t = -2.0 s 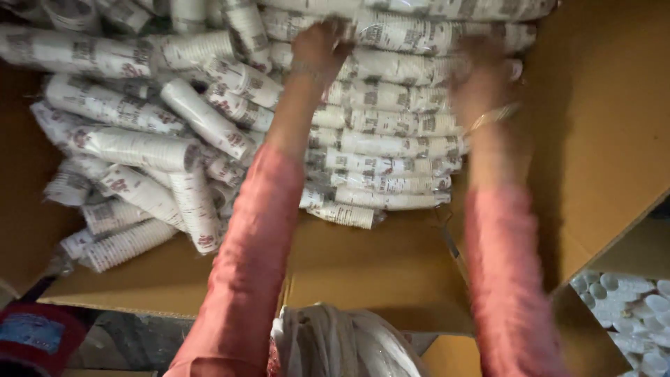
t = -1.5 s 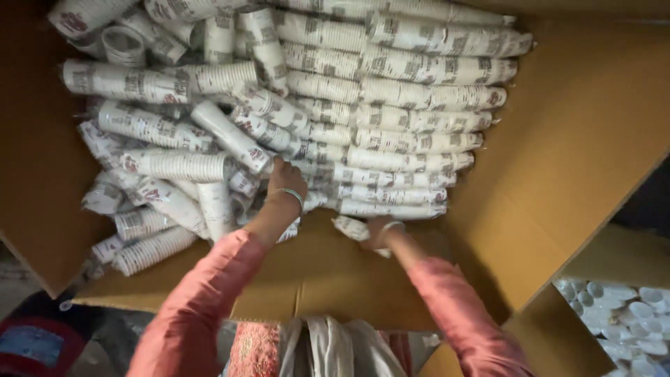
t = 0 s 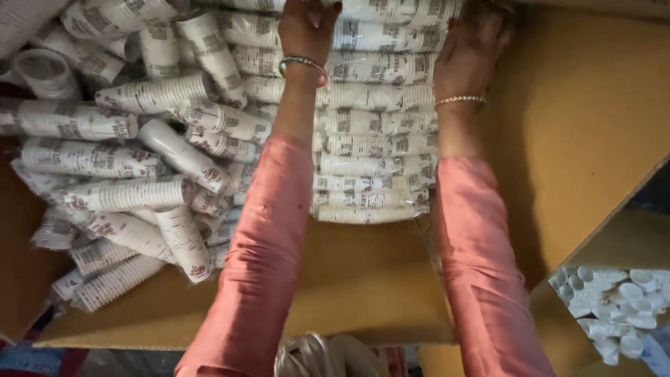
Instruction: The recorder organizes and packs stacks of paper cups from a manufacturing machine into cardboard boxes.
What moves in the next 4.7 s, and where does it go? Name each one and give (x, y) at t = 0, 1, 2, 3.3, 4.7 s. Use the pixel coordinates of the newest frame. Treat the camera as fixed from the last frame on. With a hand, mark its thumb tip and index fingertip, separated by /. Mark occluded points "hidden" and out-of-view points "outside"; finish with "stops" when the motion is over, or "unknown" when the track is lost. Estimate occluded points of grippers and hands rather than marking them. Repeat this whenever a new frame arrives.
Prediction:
left hand: (338, 3)/(320, 9) (324, 11)/outside unknown
right hand: (457, 28)/(462, 10) (432, 35)/(453, 41) unknown

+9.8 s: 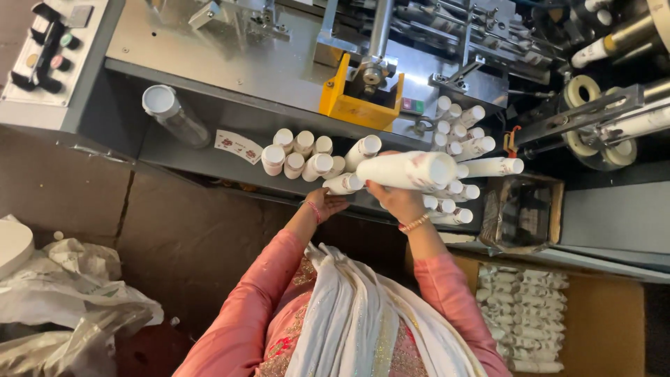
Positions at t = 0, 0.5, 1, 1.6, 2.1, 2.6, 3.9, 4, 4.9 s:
long stack of white paper cups: (403, 171) (381, 204) (375, 198) (412, 196) stops
short stack of white paper cups: (343, 184) (346, 188) (346, 185) (370, 184) (370, 184) (370, 184) (370, 184) (370, 184) hidden
short stack of white paper cups: (639, 124) (639, 124) (639, 124) (639, 124) outside hidden (513, 221) (501, 208) (493, 171)
left hand: (326, 187)/(338, 192) (328, 184)/(341, 192) (329, 183)/(344, 197) (324, 198)/(335, 207) (311, 213)/(316, 221) (355, 209)/(371, 217) (409, 257)/(407, 262) (389, 254)/(389, 259) (417, 350)/(410, 347)
right hand: (367, 183)/(373, 168) (361, 216)/(370, 210) (357, 209)/(364, 204) (438, 238)/(435, 226) (658, 134)/outside outside (478, 223)/(489, 217) (470, 211)/(487, 207) outside

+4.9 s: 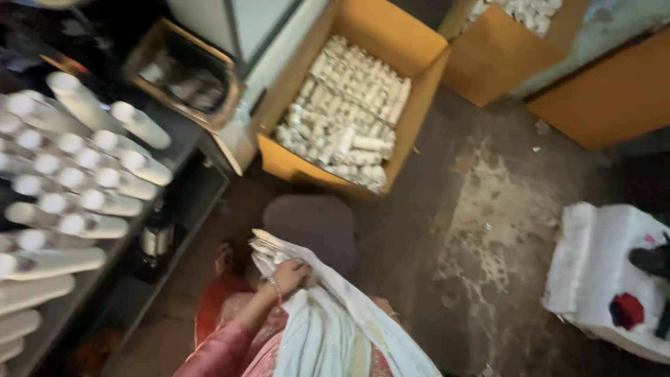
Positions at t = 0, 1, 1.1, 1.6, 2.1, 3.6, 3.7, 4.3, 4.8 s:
wrapped sleeve of paper cups: hidden hidden hidden (308, 125) (308, 125) (308, 61) stops
wrapped sleeve of paper cups: hidden hidden hidden hidden hidden (311, 111) (311, 110) (296, 82) (304, 64)
wrapped sleeve of paper cups: hidden hidden hidden hidden hidden hidden hidden (301, 115) (311, 94)
left hand: (309, 268)/(308, 270) (439, 162)/(435, 166) (455, 148)/(451, 150) (417, 142)/(411, 141) (270, 112)/(260, 112) (282, 113)/(280, 116) (292, 123)/(289, 126) (307, 125)/(294, 124) (307, 120)/(305, 123)
right hand: (356, 308)/(358, 307) (455, 176)/(451, 173) (448, 145)/(444, 141) (370, 92)/(367, 94) (284, 111)/(272, 97) (307, 98)/(294, 85) (317, 119)/(303, 111) (291, 76)/(294, 82) (312, 99)/(302, 90)

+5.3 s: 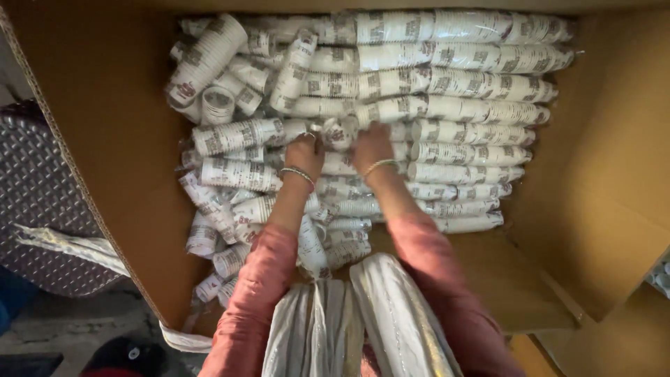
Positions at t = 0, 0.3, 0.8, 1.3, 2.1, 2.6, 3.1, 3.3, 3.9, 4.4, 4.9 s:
wrapped sleeve of paper cups: (392, 110) (392, 110) (392, 110) (380, 101) (394, 110) (394, 110) (394, 110) (394, 110) (394, 110) (394, 110) hidden
wrapped sleeve of paper cups: (334, 133) (358, 144) (394, 122) (394, 124) (396, 130) (396, 130) (396, 130) (396, 130) (396, 130) (396, 130) hidden
wrapped sleeve of paper cups: hidden (334, 175) (340, 161) (335, 148) (386, 142) (398, 155) (398, 155) (398, 155) (398, 155) (398, 155) hidden
wrapped sleeve of paper cups: hidden hidden hidden hidden (318, 140) (310, 137) (366, 202) (392, 181) (378, 169) hidden hidden
wrapped sleeve of paper cups: hidden hidden hidden hidden hidden hidden (341, 161) (339, 161) (301, 110) (334, 107) (334, 107)
wrapped sleeve of paper cups: hidden hidden hidden hidden hidden hidden hidden hidden hidden (317, 189) (355, 130)
left hand: (321, 142)/(321, 138) (328, 184)/(325, 163) (320, 179)/(320, 153) (326, 172)/(317, 138) (367, 147)/(354, 153) (305, 134)/(299, 120) (362, 179)/(368, 178) (355, 160)/(349, 153) (303, 164)/(300, 159) (304, 200)/(301, 182) (349, 209)/(349, 198)
right hand: (353, 150)/(362, 137) (346, 159)/(351, 148) (403, 109)/(397, 128) (364, 118)/(365, 118) (390, 134)/(388, 136) (318, 148)/(329, 116) (385, 203)/(369, 185) (392, 193)/(393, 164) (380, 167)/(383, 161) (354, 211)/(343, 189) (387, 190)/(384, 177)

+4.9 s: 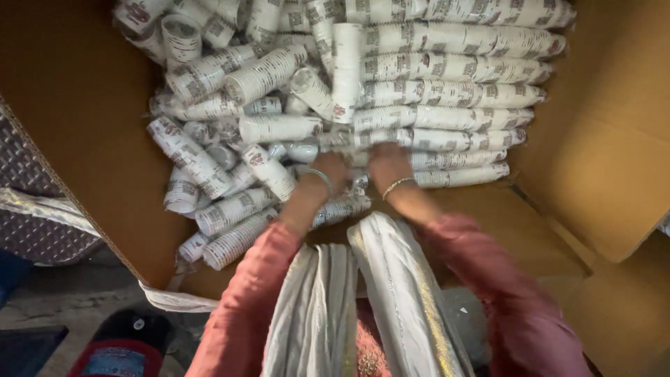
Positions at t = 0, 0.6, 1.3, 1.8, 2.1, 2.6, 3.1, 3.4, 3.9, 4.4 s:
wrapped sleeve of paper cups: hidden hidden hidden (380, 134) (426, 123) stops
wrapped sleeve of paper cups: hidden hidden hidden hidden hidden hidden (369, 146) (401, 146) stops
left hand: (340, 184)/(339, 173) (330, 146)/(315, 126) (348, 190)/(343, 160) (322, 320)/(318, 313) (313, 333)/(314, 325) (308, 202)/(306, 201) (305, 227)/(308, 196) (297, 212)/(294, 177) (306, 176)/(300, 161) (299, 192)/(296, 176)
right hand: (380, 163)/(377, 150) (363, 173)/(361, 158) (329, 208)/(319, 197) (378, 161)/(377, 141) (325, 212)/(313, 195) (364, 189)/(364, 188) (381, 173)/(388, 155) (318, 207)/(324, 200) (294, 204)/(294, 197) (315, 210)/(309, 199)

